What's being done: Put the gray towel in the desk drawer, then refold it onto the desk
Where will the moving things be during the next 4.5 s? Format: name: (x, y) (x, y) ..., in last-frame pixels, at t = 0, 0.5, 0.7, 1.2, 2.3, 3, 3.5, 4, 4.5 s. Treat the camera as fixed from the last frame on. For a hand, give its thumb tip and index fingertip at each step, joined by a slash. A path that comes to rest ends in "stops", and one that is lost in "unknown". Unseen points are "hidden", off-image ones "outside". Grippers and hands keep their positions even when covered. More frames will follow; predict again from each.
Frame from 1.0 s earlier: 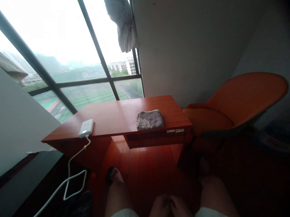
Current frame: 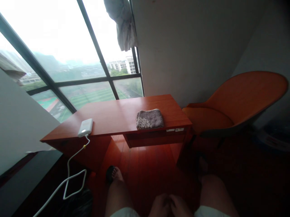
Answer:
left hand: (170, 201)/(172, 198) (169, 206)/(175, 203) (169, 206)/(175, 204) (168, 207)/(173, 207) (167, 207)/(172, 207) (167, 207)/(173, 207) (167, 207)/(172, 207) (167, 207)/(172, 207) (159, 189)/(164, 183)

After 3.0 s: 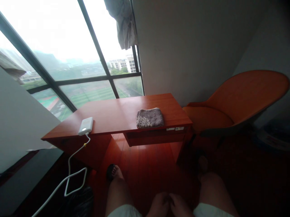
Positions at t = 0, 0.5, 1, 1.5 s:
left hand: (167, 205)/(173, 204) (167, 205)/(172, 204) (167, 204)/(172, 204) (159, 187)/(164, 181)

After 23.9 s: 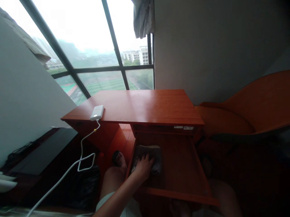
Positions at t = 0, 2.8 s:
gray patterned towel: (148, 159) (177, 180)
left hand: (147, 170)/(154, 158) (174, 192)/(177, 188)

